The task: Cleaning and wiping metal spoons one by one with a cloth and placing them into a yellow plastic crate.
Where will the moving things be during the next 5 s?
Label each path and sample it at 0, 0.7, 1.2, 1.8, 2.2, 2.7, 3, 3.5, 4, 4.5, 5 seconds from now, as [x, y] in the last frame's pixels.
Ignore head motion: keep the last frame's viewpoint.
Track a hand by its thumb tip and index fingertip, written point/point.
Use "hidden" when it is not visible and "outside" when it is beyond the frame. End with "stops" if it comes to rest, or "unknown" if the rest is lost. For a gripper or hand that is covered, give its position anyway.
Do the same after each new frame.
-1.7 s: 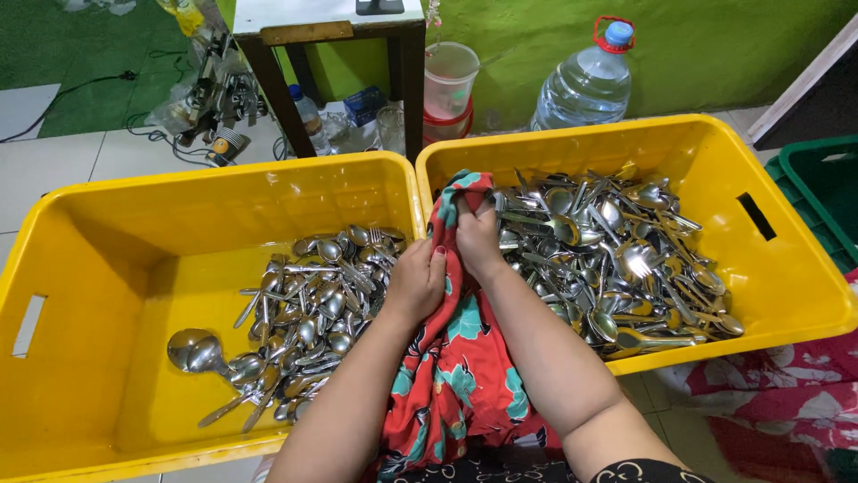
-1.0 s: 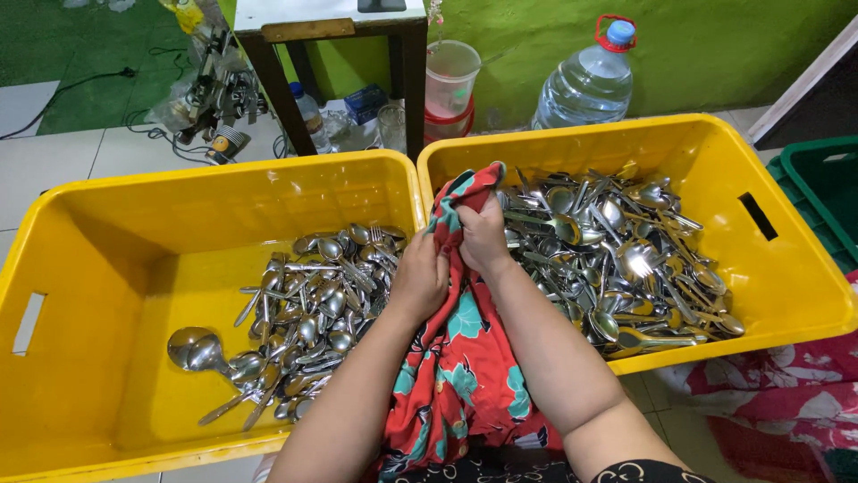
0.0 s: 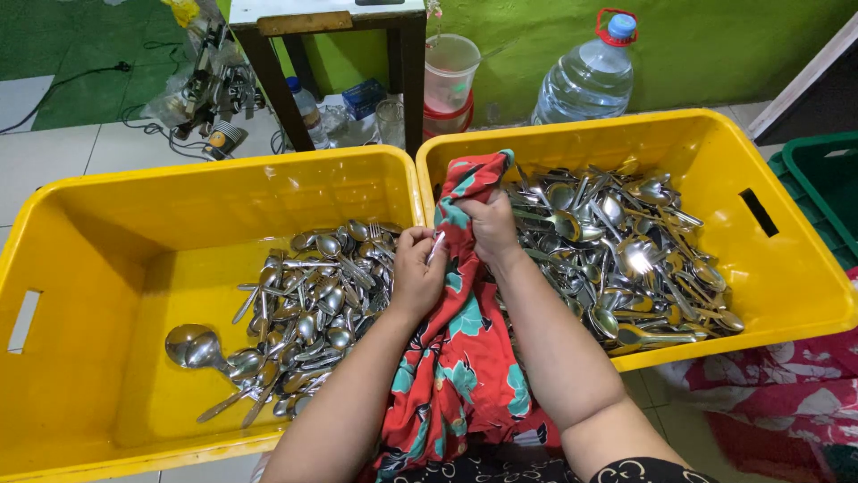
metal spoon: [440, 241] [438, 247] hidden hidden hidden [452, 205] [441, 196] [453, 210] [450, 208] [447, 206] [427, 196]
right hand: [450, 200]/[458, 189] [444, 207]/[451, 195] [463, 198]/[476, 183] [492, 182]/[489, 187] [490, 190]/[486, 196] [474, 198]/[466, 209] [451, 204]/[454, 202] [443, 207]/[454, 194] [480, 190]/[484, 191] [468, 204]/[467, 201] [432, 217]/[437, 201]

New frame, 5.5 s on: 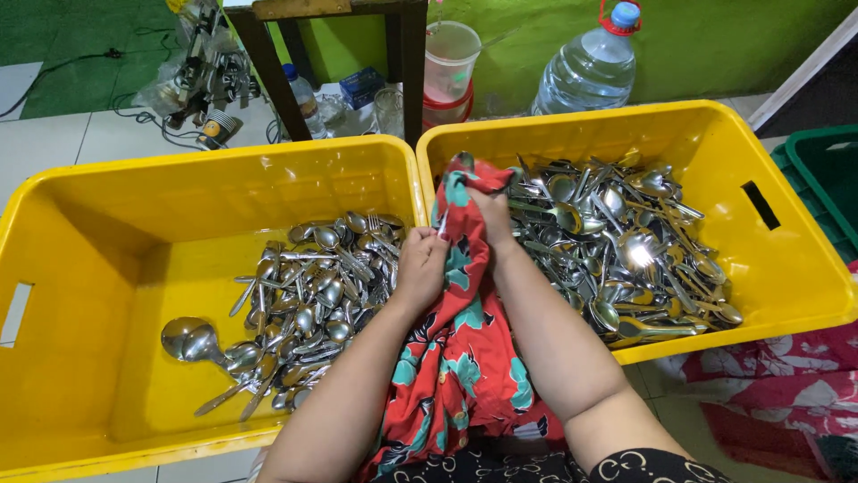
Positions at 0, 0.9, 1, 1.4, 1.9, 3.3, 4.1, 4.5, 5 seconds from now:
red floral cloth: [457, 326] [458, 327] [458, 327] [461, 325] [460, 329] [460, 331] [465, 332] [455, 333] [445, 344]
metal spoon: [453, 195] [452, 216] [454, 213] hidden hidden [458, 175] [502, 168] [437, 167] [391, 212]
left hand: [443, 240]/[443, 260] [451, 241]/[444, 268] [452, 242]/[446, 268] [455, 245]/[451, 266] [445, 244]/[445, 268] [460, 248]/[446, 260] [474, 270]/[466, 278] [407, 219]/[409, 216] [381, 211]/[381, 228]
right hand: [456, 190]/[462, 178] [460, 190]/[469, 178] [457, 188]/[465, 175] [479, 179]/[485, 169] [478, 194]/[474, 199] [460, 189]/[460, 187] [492, 161]/[482, 172] [441, 212]/[440, 205] [405, 238]/[409, 249]

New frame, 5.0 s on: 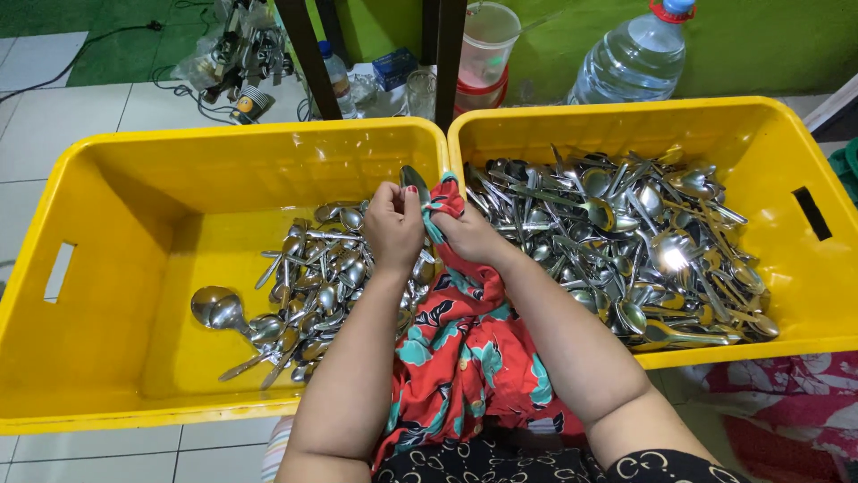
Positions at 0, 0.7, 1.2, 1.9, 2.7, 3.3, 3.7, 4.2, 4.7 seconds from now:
red floral cloth: [466, 329] [445, 336] [435, 330] [441, 337] [453, 316] [455, 316] [455, 310] [466, 316] [478, 311]
metal spoon: [420, 192] [363, 190] [311, 194] [370, 185] hidden hidden hidden hidden hidden
metal spoon: hidden hidden hidden hidden hidden hidden [377, 201] [438, 205] hidden
left hand: [409, 190]/[408, 208] [343, 176]/[348, 188] [291, 171]/[300, 185] [342, 165]/[351, 170] [366, 274]/[347, 258] [398, 276]/[401, 265] [385, 198]/[393, 201] [440, 224]/[446, 196] [494, 215]/[486, 223]
right hand: [432, 219]/[435, 230] [401, 243]/[407, 251] [413, 231]/[411, 239] [418, 243]/[410, 241] [469, 178]/[463, 184] [460, 181]/[458, 191] [463, 183]/[459, 200] [458, 203]/[453, 185] [489, 168]/[478, 168]

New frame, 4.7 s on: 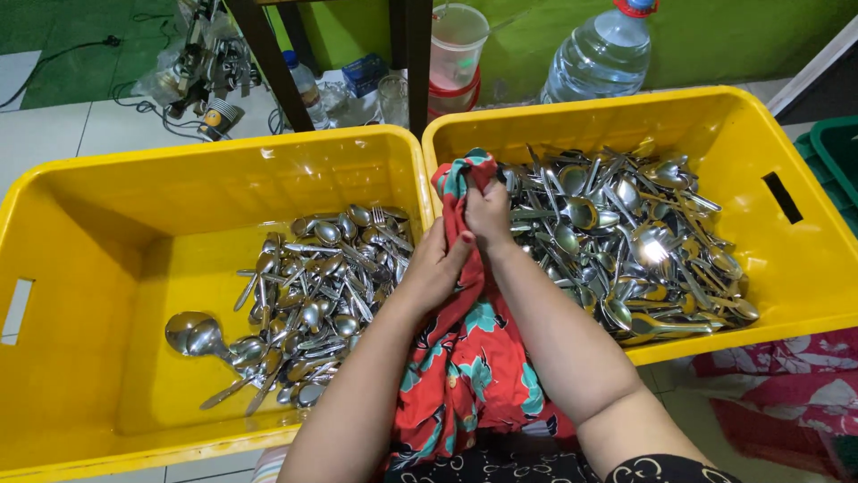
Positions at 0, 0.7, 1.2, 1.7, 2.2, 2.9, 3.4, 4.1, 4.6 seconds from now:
left hand: [471, 227]/[464, 234] [461, 236]/[465, 228] [436, 217]/[465, 233] [457, 237]/[457, 243] [458, 238]/[456, 249] [438, 231]/[445, 245] [439, 224]/[453, 234] [452, 235]/[452, 250] [437, 230]/[442, 248]
right hand: [465, 177]/[454, 179] [453, 199]/[463, 165] [484, 166]/[477, 172] [459, 202]/[468, 167] [479, 172]/[479, 175] [456, 188]/[452, 188] [438, 209]/[439, 180] [475, 180]/[468, 179] [450, 187]/[443, 190]

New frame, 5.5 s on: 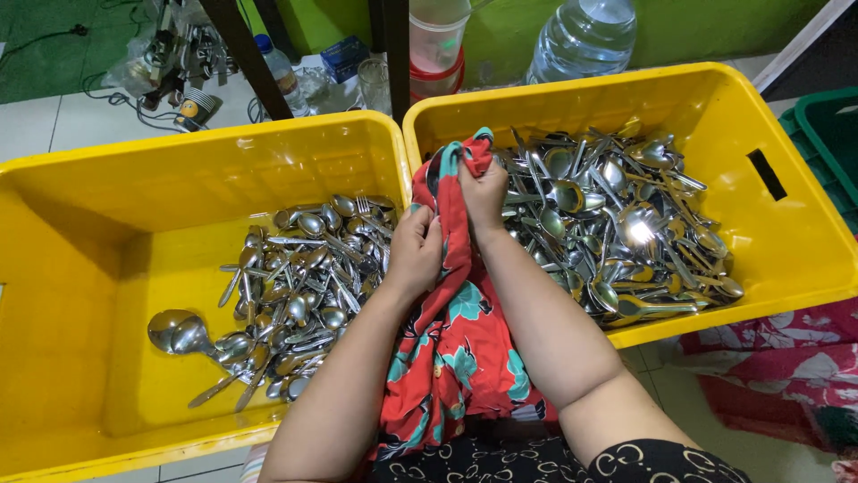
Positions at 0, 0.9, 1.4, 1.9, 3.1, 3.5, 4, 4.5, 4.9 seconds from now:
red floral cloth: [456, 309] [455, 312] [464, 313] [465, 311] [430, 346] [422, 352] [423, 346] [436, 312] [437, 304]
metal spoon: [433, 185] [421, 173] [525, 145] [510, 141] [358, 208] [331, 213] [320, 214] [519, 136] [535, 202]
left hand: [437, 221]/[436, 239] [433, 213]/[437, 224] [480, 251]/[448, 218] [459, 239]/[455, 239] [335, 184]/[344, 194] [294, 184]/[305, 195] [273, 179]/[285, 193] [334, 189]/[334, 202] [382, 271]/[357, 265]
right hand: [457, 161]/[458, 167] [418, 190]/[420, 185] [515, 152]/[508, 155] [512, 148]/[504, 150] [376, 244]/[383, 258] [368, 266]/[374, 276] [379, 267]/[385, 278] [466, 159]/[455, 165] [476, 149]/[461, 161]

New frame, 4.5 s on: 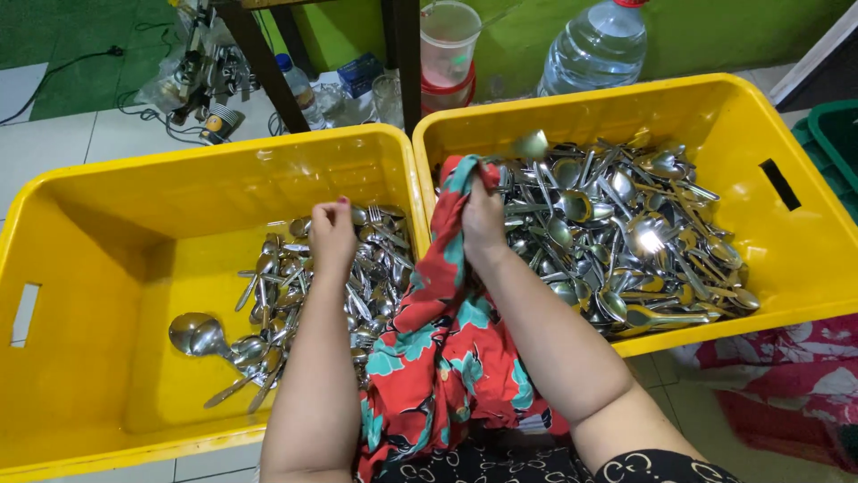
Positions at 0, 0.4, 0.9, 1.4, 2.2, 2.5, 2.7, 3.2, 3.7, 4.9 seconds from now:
metal spoon: [526, 150] [541, 215] stops
metal spoon: hidden hidden hidden [367, 255] [392, 200] [437, 200] [432, 228] [435, 229] hidden [424, 209]
left hand: [346, 201]/[345, 213] [391, 281]/[367, 275] [364, 300]/[353, 293] [369, 231]/[367, 241] [386, 207]/[403, 203] [426, 223]/[442, 221] [431, 230]/[444, 234] [435, 229]/[448, 239] [436, 236]/[442, 243] [423, 224]/[439, 229]
right hand: [473, 173]/[463, 178] [483, 163]/[468, 175] [470, 169]/[454, 184] [471, 171]/[456, 192] [485, 165]/[467, 185] [463, 172]/[451, 176] [434, 209]/[438, 178] [430, 190]/[432, 183] [429, 206]/[437, 183] [433, 192]/[432, 195]

